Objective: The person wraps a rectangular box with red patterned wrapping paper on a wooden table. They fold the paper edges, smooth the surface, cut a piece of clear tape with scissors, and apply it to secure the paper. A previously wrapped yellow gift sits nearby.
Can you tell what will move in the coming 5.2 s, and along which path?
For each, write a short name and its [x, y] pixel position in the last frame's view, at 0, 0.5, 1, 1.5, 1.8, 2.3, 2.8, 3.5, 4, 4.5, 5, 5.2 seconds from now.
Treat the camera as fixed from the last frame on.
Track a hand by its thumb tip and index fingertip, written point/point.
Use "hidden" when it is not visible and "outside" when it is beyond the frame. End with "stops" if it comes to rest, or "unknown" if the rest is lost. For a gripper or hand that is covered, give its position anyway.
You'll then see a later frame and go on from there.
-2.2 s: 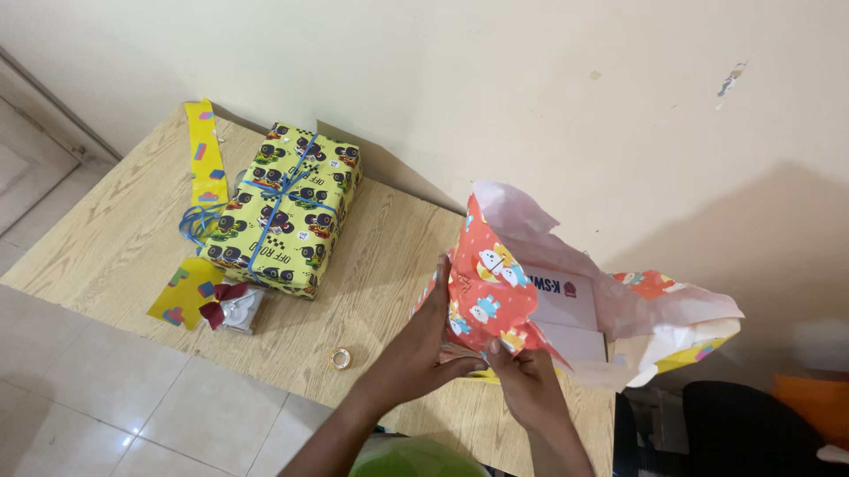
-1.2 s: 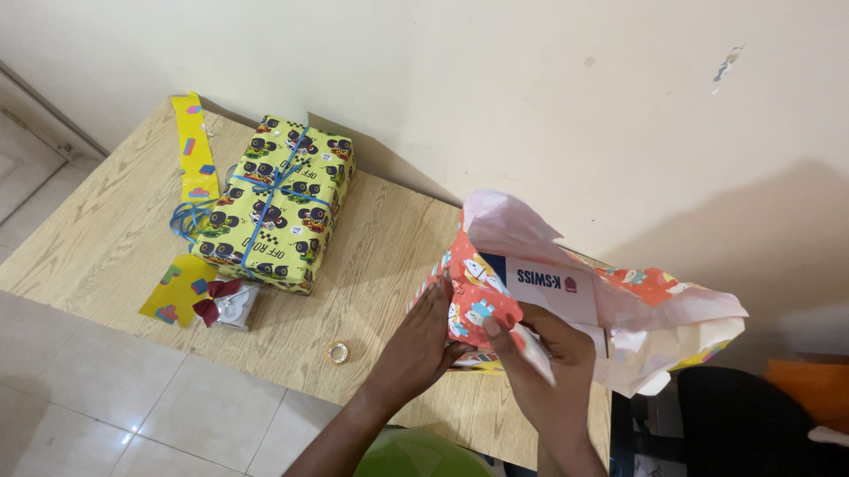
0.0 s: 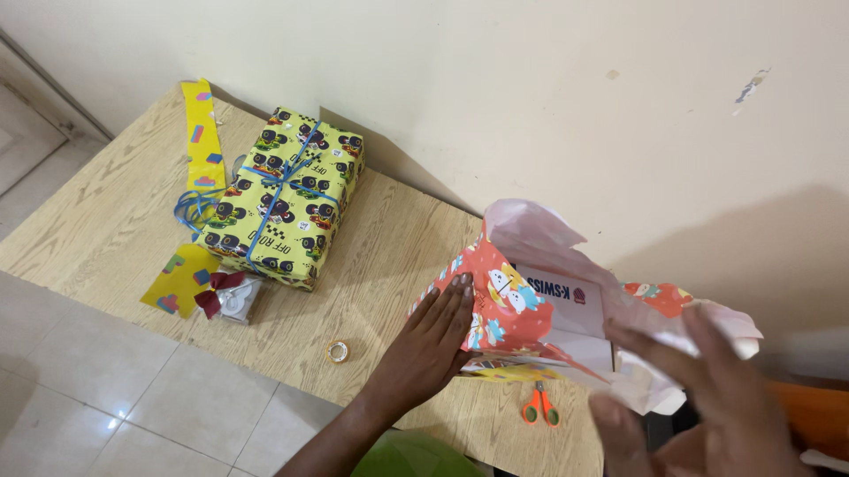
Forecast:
shoe box in red patterned wrapping paper: [537, 311] [516, 317] [498, 310] [545, 313] [541, 309] [528, 309] [528, 305] [520, 308] [530, 312] [538, 313] [547, 316] [537, 318]
left hand: [473, 351]/[468, 290] [473, 347]/[465, 287] [478, 346]/[464, 284] [453, 345]/[445, 273] [450, 260]/[460, 228] [459, 253]/[481, 247] [464, 255]/[477, 256] [458, 241]/[474, 245] [439, 237]/[452, 234] [437, 244]/[450, 240] [452, 263]/[459, 254] [447, 269]/[459, 264]
right hand: [584, 391]/[671, 299] [538, 277]/[573, 138] [500, 282]/[534, 133] [810, 269]/[832, 207] [671, 302]/[688, 219] [507, 229]/[502, 219] [517, 210]/[506, 211] [528, 207]/[506, 177] [679, 331]/[670, 261] [693, 256]/[674, 246] [615, 409]/[616, 386] [519, 416]/[546, 380]

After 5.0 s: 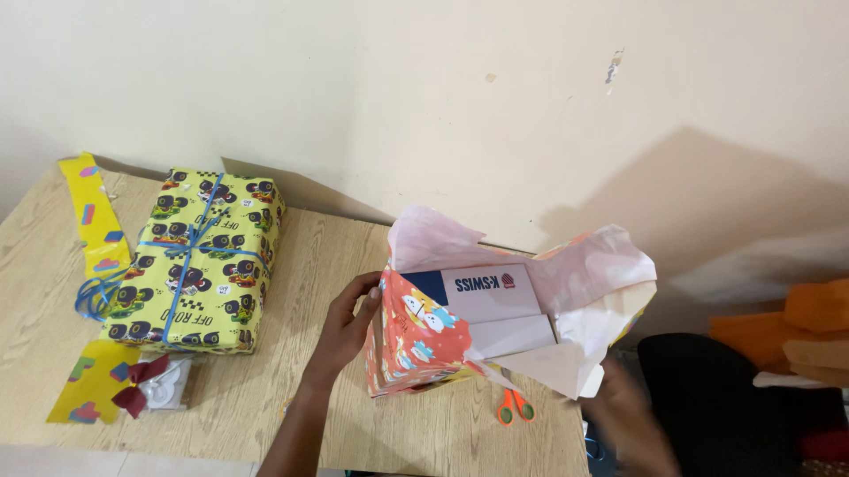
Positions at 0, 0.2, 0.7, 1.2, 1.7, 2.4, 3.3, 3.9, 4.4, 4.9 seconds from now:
shoe box in red patterned wrapping paper: [484, 318] [480, 318] [462, 291] [476, 264] [489, 278] [505, 286] [509, 288] [494, 277] [499, 290] [483, 304]
left hand: [377, 290]/[385, 277] [374, 297]/[388, 287] [458, 416]/[439, 390] [386, 277]/[358, 236] [434, 335]/[380, 286] [453, 319]/[389, 266] [494, 322]/[497, 277] [459, 329]/[387, 269] [442, 330]/[391, 275] [442, 336]/[402, 284]
right hand: [573, 386]/[571, 361] [487, 417]/[508, 373] [490, 337]/[495, 303] [526, 318]/[540, 281] [555, 308]/[541, 285] [528, 328]/[562, 287] [535, 305]/[534, 295] [541, 309]/[532, 303] [557, 327]/[571, 294] [441, 189]/[485, 246]

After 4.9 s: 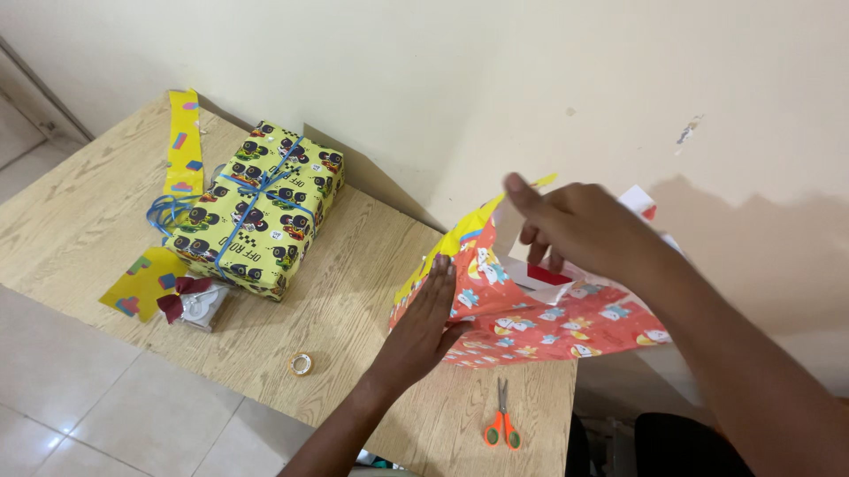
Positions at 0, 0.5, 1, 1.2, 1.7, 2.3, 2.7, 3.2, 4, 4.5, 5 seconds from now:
shoe box in red patterned wrapping paper: [520, 302] [503, 293] [503, 289] [505, 285] [513, 284] [518, 286] [536, 296] [535, 296] [518, 298] stops
left hand: [471, 327]/[451, 267] [470, 328]/[454, 272] [481, 328]/[440, 240] [476, 321]/[446, 241] [471, 317]/[447, 243] [469, 315]/[446, 242] [470, 321]/[443, 247] [472, 313]/[444, 256] [465, 305]/[457, 277] [488, 310]/[471, 281] [485, 299]/[468, 276]
right hand: [517, 185]/[537, 250] [481, 218]/[500, 239] [479, 201]/[493, 223] [480, 198]/[486, 217] [498, 197]/[509, 216] [534, 292]/[549, 291] [668, 349]/[711, 327] [558, 335]/[556, 328] [559, 326]/[559, 319] [555, 325]/[559, 323] [554, 324]/[571, 317]

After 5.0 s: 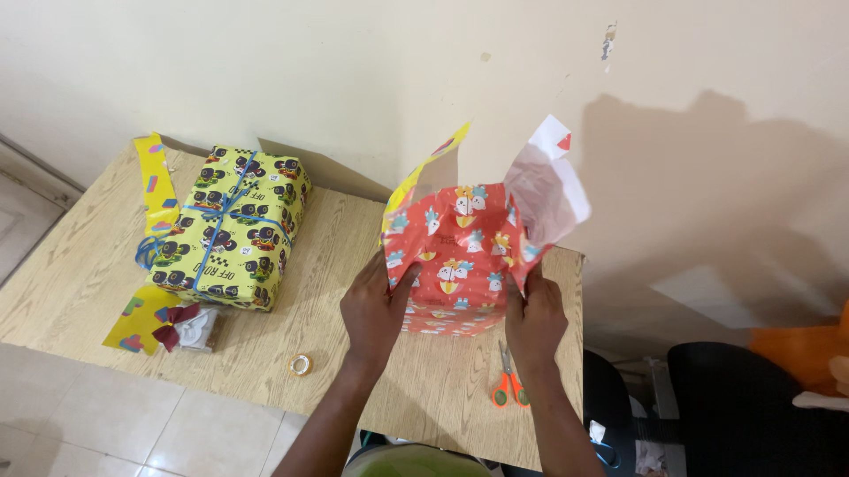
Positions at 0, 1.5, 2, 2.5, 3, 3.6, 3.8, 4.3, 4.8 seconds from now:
shoe box in red patterned wrapping paper: [460, 258] [456, 262] [458, 260] [438, 272] [428, 264] [437, 258] [440, 254] stops
left hand: [417, 267]/[398, 248] [424, 265]/[394, 223] stops
right hand: [510, 277]/[528, 266] [508, 286]/[520, 245] [493, 291]/[520, 246] [414, 245]/[420, 193] [400, 228]/[397, 153] [377, 173]/[412, 110] [388, 128]/[435, 96] [443, 145]/[457, 82] [438, 189]/[468, 114]

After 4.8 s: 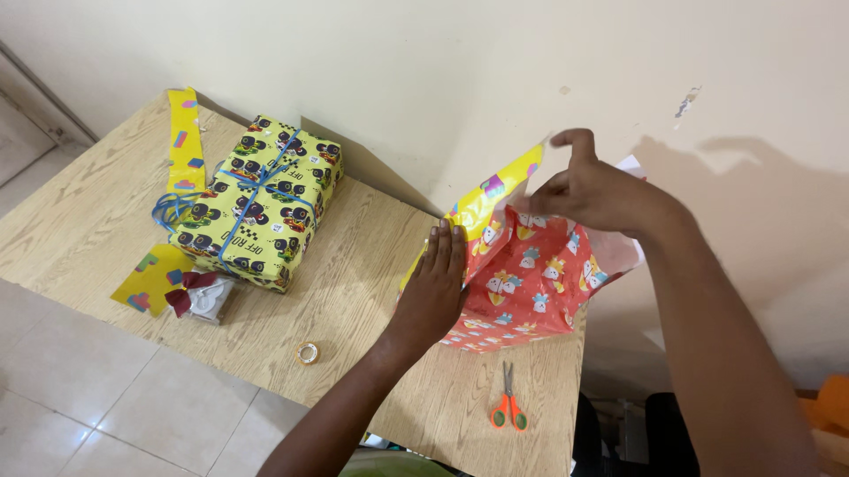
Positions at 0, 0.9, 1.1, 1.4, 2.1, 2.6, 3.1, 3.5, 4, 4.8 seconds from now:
left hand: [467, 283]/[454, 230] [468, 285]/[455, 229] [468, 284]/[455, 229] [468, 286]/[455, 230] [468, 283]/[455, 230] [466, 284]/[454, 228] [462, 286]/[461, 232] [458, 285]/[454, 230] [454, 296]/[439, 250] [451, 285]/[443, 252]
right hand: [525, 210]/[562, 145] [525, 233]/[546, 214] [520, 237]/[514, 209] [524, 227]/[515, 220] [532, 230]/[525, 222] [539, 199]/[525, 198] [500, 328]/[504, 297] [465, 316]/[479, 286] [466, 313]/[480, 280] [471, 320]/[472, 287]

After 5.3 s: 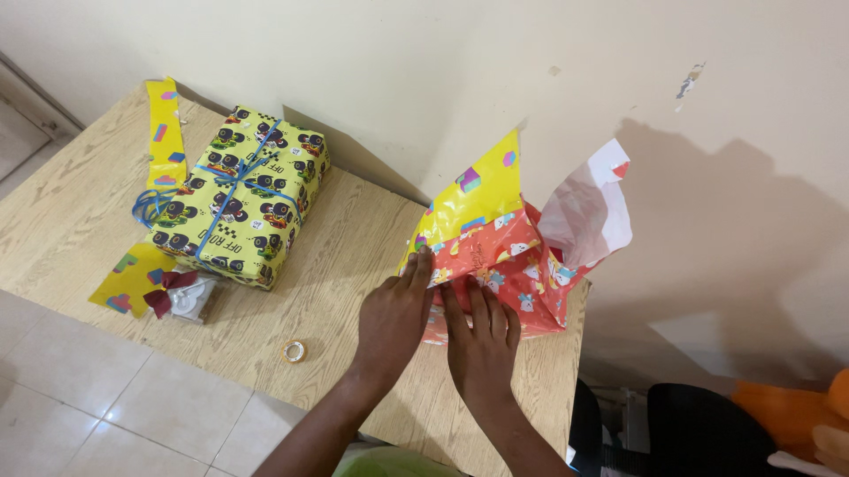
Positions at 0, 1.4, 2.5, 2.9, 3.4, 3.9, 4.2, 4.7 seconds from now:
left hand: [430, 286]/[421, 249] [446, 289]/[442, 235] [445, 289]/[438, 238] [447, 287]/[446, 226] [455, 289]/[448, 228] [456, 284]/[446, 227] [422, 268]/[405, 204] [405, 225]/[430, 236]
right hand: [459, 318]/[451, 285] [467, 318]/[478, 270] [528, 293]/[555, 262] [527, 296]/[554, 254] [549, 299]/[608, 277] [456, 279]/[471, 269] [461, 264]/[468, 253] [467, 277]/[474, 268]

